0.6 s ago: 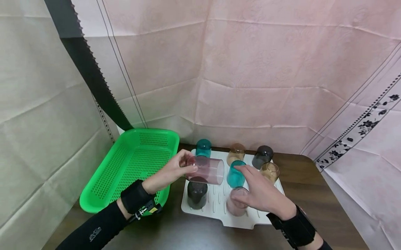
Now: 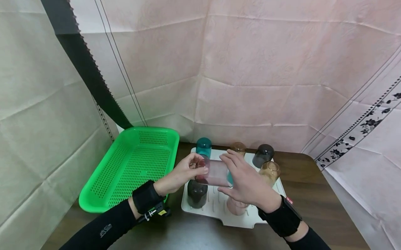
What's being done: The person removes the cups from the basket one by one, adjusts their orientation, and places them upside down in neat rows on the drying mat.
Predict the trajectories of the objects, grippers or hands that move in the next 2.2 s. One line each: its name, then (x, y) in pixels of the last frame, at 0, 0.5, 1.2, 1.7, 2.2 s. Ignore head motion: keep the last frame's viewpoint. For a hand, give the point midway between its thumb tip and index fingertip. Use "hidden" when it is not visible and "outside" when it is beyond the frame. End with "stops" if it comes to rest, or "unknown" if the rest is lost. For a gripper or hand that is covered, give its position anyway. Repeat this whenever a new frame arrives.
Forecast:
clear pink plastic cup: (212, 172) (214, 173) (234, 171) (274, 185) (285, 198)
left hand: (205, 164) (206, 165) (191, 169) (167, 165) (160, 166)
right hand: (218, 174) (212, 175) (234, 172) (272, 182) (284, 195)

